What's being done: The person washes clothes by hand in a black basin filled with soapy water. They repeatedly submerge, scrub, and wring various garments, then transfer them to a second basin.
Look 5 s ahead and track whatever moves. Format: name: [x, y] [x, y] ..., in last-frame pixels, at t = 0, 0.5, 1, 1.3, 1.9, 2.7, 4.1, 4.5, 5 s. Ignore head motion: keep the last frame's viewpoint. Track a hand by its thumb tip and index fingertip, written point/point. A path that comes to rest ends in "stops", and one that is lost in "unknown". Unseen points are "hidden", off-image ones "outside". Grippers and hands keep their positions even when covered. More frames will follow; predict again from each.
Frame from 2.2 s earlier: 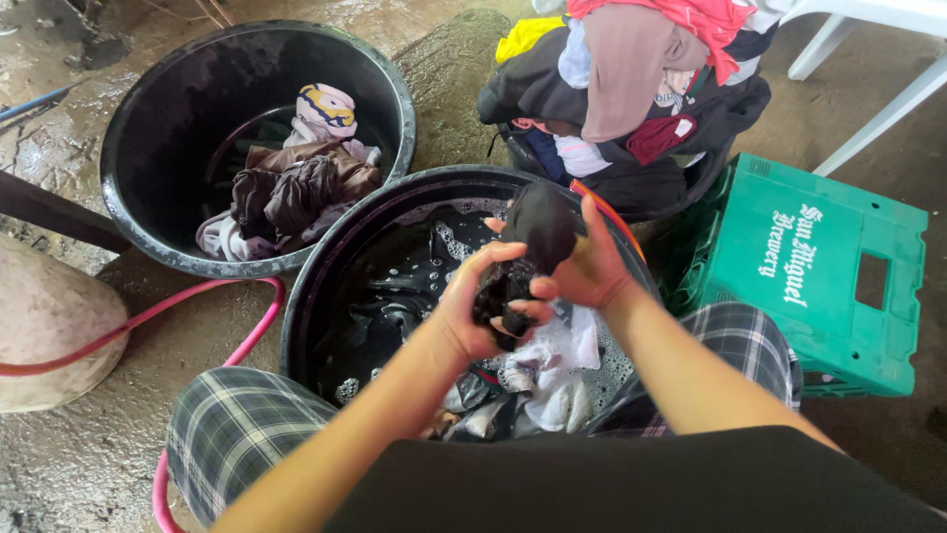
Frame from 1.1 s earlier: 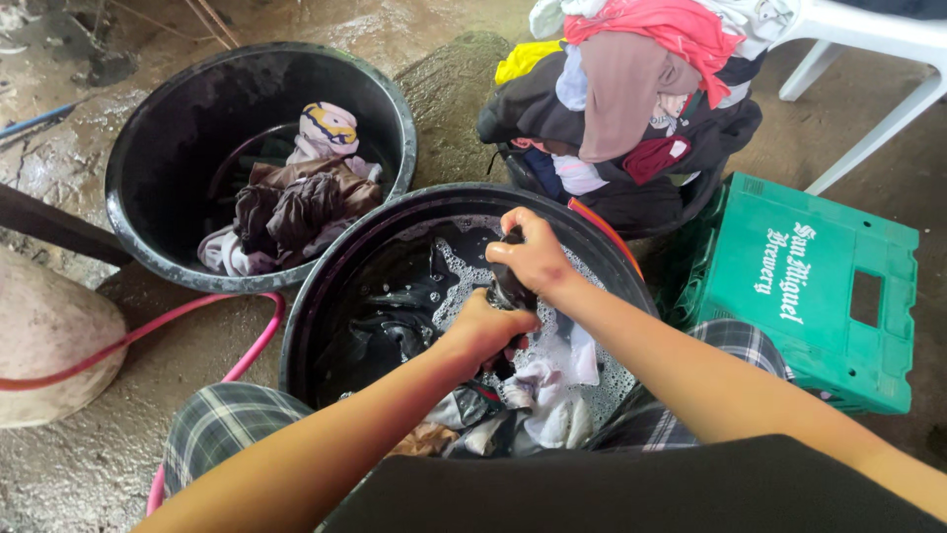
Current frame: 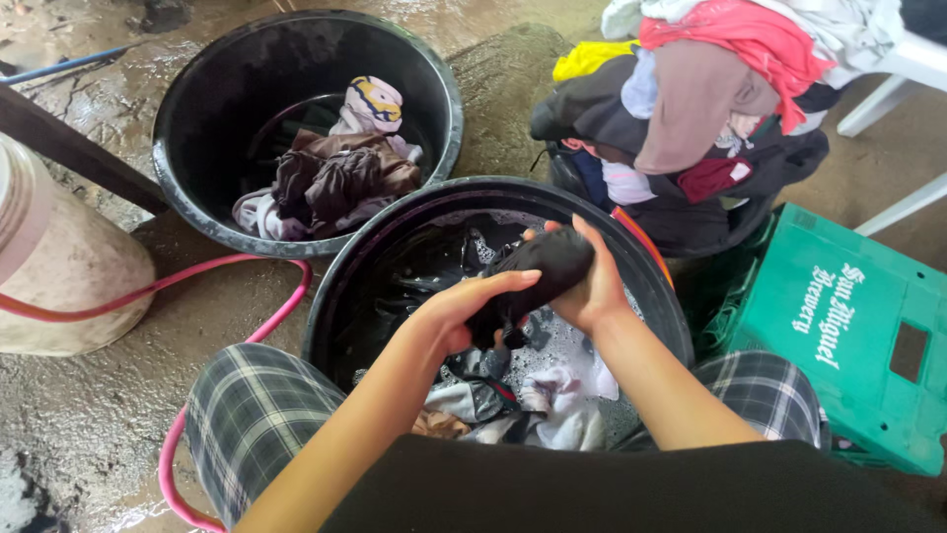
small black garment: [536, 274] [456, 266] [394, 119] stops
dark gray garment with blue print: hidden hidden hidden hidden [515, 328] [507, 264] [615, 324] [515, 278] [504, 315]
left hand: [532, 275]/[532, 297] [402, 254]/[426, 270] [349, 182]/[377, 194] [468, 309]/[465, 301] [484, 374]/[478, 329] [465, 223]/[463, 223] [648, 316]/[639, 305] [465, 258]/[436, 229] [482, 332]/[468, 301]
right hand: [575, 219]/[552, 227] [480, 240]/[471, 257] [461, 172]/[463, 171] [505, 315]/[512, 281] [540, 316]/[532, 311] [557, 284]/[559, 262] [612, 300]/[583, 299] [587, 294]/[605, 284] [524, 371]/[529, 344]

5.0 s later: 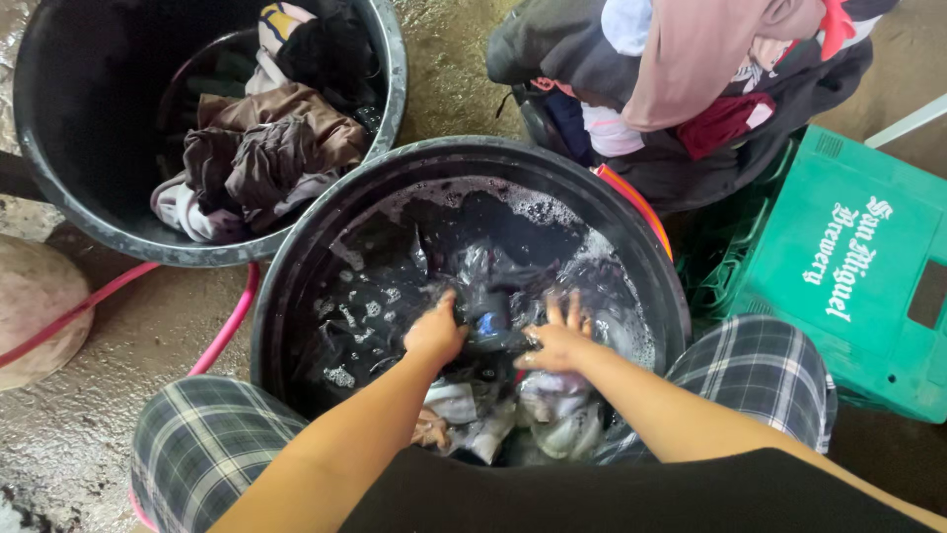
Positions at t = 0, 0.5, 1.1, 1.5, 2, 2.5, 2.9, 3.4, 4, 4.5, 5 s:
dark gray garment with blue print: [493, 303] [500, 315] [553, 334] [508, 251] [500, 297] [533, 296] [530, 284] [506, 271] [496, 312] [558, 320] [539, 307]
left hand: [469, 328]/[449, 290] [483, 296]/[476, 305] [555, 280]/[546, 287] [433, 242]/[418, 227] [464, 352]/[450, 284] [598, 279]/[587, 285] [446, 218]/[437, 223] [471, 346]/[467, 288] [501, 335]/[497, 325] [577, 398]/[593, 372] [456, 288]/[442, 288]
right hand: [520, 370]/[524, 331] [541, 297]/[524, 311] [560, 288]/[533, 290] [571, 256]/[610, 228] [513, 368]/[529, 325] [574, 270]/[542, 276] [564, 246]/[555, 251] [511, 363]/[501, 322] [532, 379]/[533, 288] [568, 335]/[569, 310] [579, 313]/[570, 271]

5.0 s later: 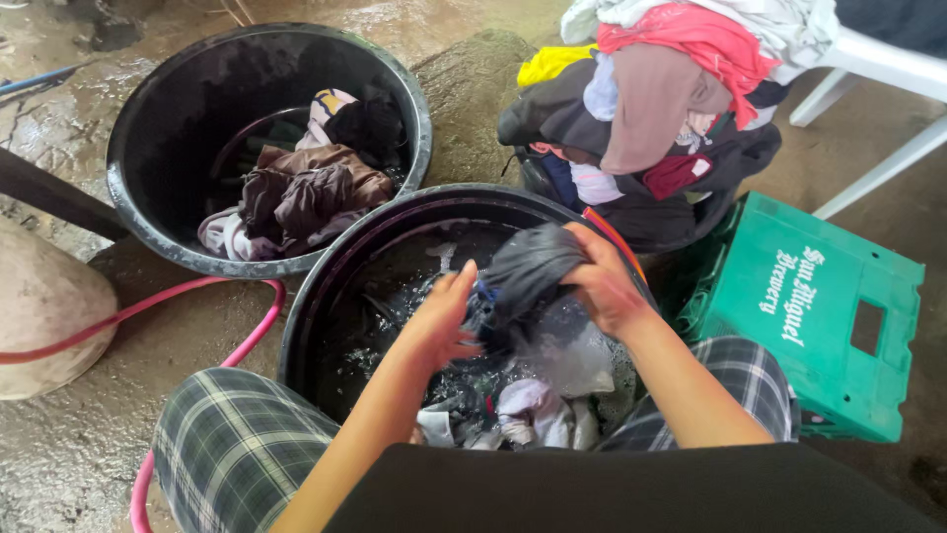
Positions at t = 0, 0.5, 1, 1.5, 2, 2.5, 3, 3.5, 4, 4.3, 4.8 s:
dark gray garment with blue print: [525, 278] [529, 292] [546, 279] [539, 292] [519, 274] [541, 284] [536, 325] [525, 356] [504, 361] [528, 335] [482, 303]
left hand: [465, 266]/[452, 278] [489, 302]/[514, 306] [528, 276]/[553, 276] [497, 297]/[562, 318] [472, 253]/[487, 251] [558, 309]/[554, 278] [608, 379]/[599, 377] [580, 390]/[563, 374] [554, 394]/[540, 383] [538, 394]/[544, 380] [416, 297]/[435, 305]
right hand: [553, 272]/[546, 243] [593, 255]/[557, 233] [618, 258]/[554, 249] [571, 227]/[541, 217] [570, 211]/[541, 234] [526, 247]/[508, 255] [494, 317]/[505, 326] [485, 342]/[491, 348] [469, 336]/[477, 340] [496, 299]/[495, 320] [501, 267]/[489, 298]

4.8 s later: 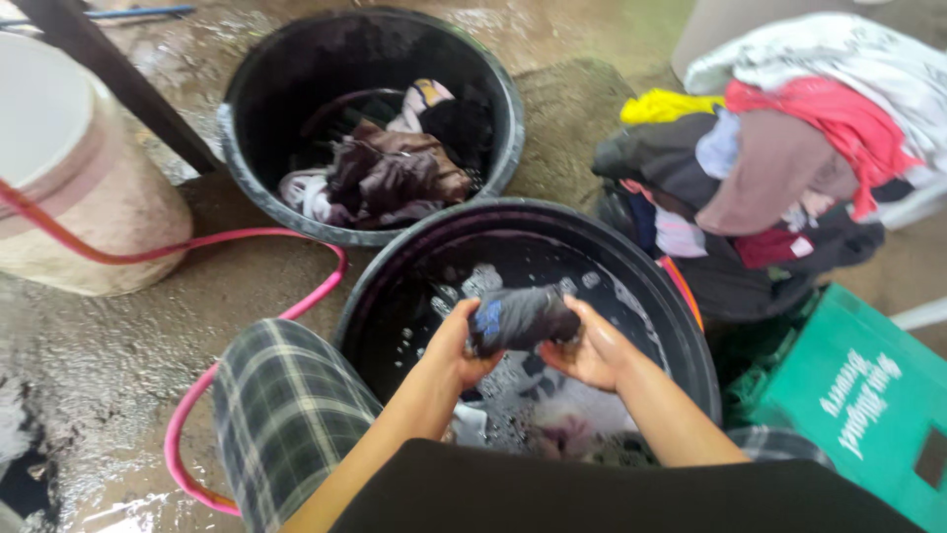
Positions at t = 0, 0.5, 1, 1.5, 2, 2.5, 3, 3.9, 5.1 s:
dark gray garment with blue print: [522, 320] [454, 125] stops
black garment with pale label: hidden hidden hidden [520, 398] [551, 379] [543, 304] [531, 333] [577, 310] [547, 330]
left hand: [476, 298]/[490, 310] [485, 272]/[489, 267] [497, 376]/[475, 325] [540, 361]/[540, 364] [566, 323]/[575, 326] [523, 327]/[510, 273] [503, 347]/[489, 323] [551, 281]/[535, 267] [514, 324]/[521, 318]
right hand: [567, 291]/[545, 317] [538, 269]/[535, 259] [546, 414]/[545, 402] [576, 367]/[554, 377] [609, 360]/[607, 370] [570, 301]/[625, 259] [550, 346]/[554, 340] [620, 305]/[608, 309] [592, 315]/[574, 321]

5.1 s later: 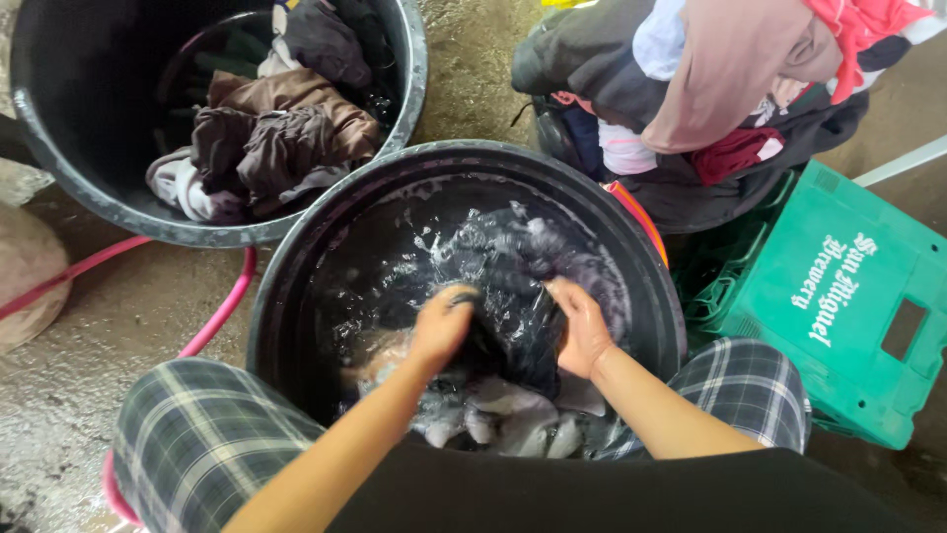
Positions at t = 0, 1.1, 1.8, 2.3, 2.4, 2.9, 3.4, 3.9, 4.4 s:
black garment with pale label: [506, 303] [495, 273] [517, 263] [551, 285] [566, 286] [490, 258] [491, 278] [524, 330] [605, 340]
left hand: [466, 303]/[475, 291] [482, 310]/[456, 250] [486, 275]/[471, 264] [617, 285]/[591, 277] [572, 252]/[548, 248] [474, 287]/[453, 224] [438, 324]/[422, 297] [512, 302]/[507, 300] [630, 345]/[643, 342]
right hand: [556, 279]/[537, 284] [515, 335]/[527, 248] [565, 268]/[538, 277] [595, 270]/[565, 265] [601, 257]/[575, 255] [506, 326]/[528, 241] [515, 344]/[521, 318] [541, 398]/[571, 282] [598, 325]/[607, 298]

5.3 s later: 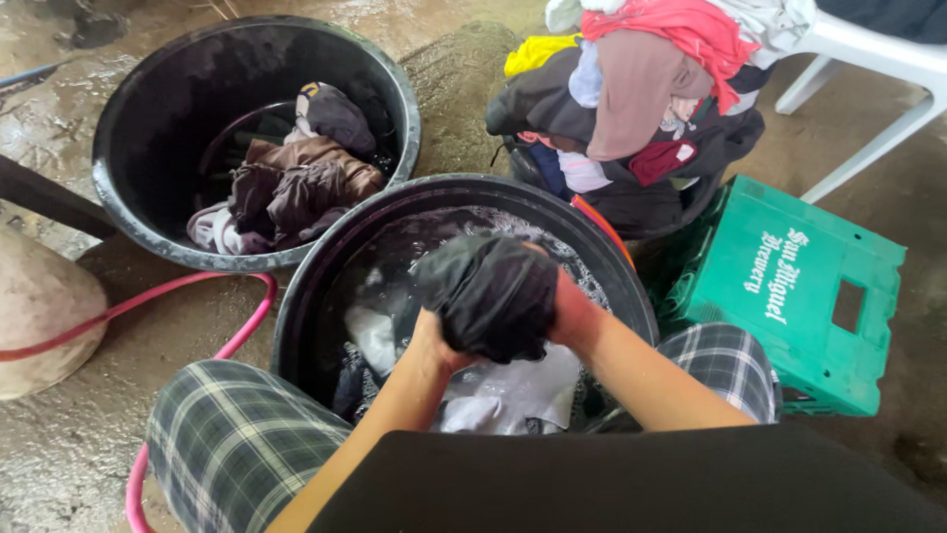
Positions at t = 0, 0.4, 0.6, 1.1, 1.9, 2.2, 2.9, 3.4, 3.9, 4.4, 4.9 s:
black garment with pale label: [491, 296] [514, 290] [540, 277] [541, 257] [533, 263] [502, 268] [524, 283] [529, 311] [512, 323] [492, 331] [511, 313]
left hand: [446, 264]/[498, 263] [488, 290]/[516, 305] [491, 291]/[508, 305] [504, 255]/[529, 250] [444, 276]/[530, 295] [461, 260]/[501, 255] [528, 266]/[506, 260] [579, 375]/[580, 342] [582, 374]/[578, 365] [552, 361]/[541, 352] [521, 356]/[517, 336]
right hand: [518, 255]/[487, 248] [548, 250]/[510, 244] [598, 230]/[566, 225] [616, 267]/[548, 244] [587, 181]/[546, 189] [547, 210]/[510, 217] [520, 234]/[496, 250] [497, 279]/[494, 289] [487, 306]/[479, 313] [459, 313]/[460, 315] [487, 270]/[488, 289]

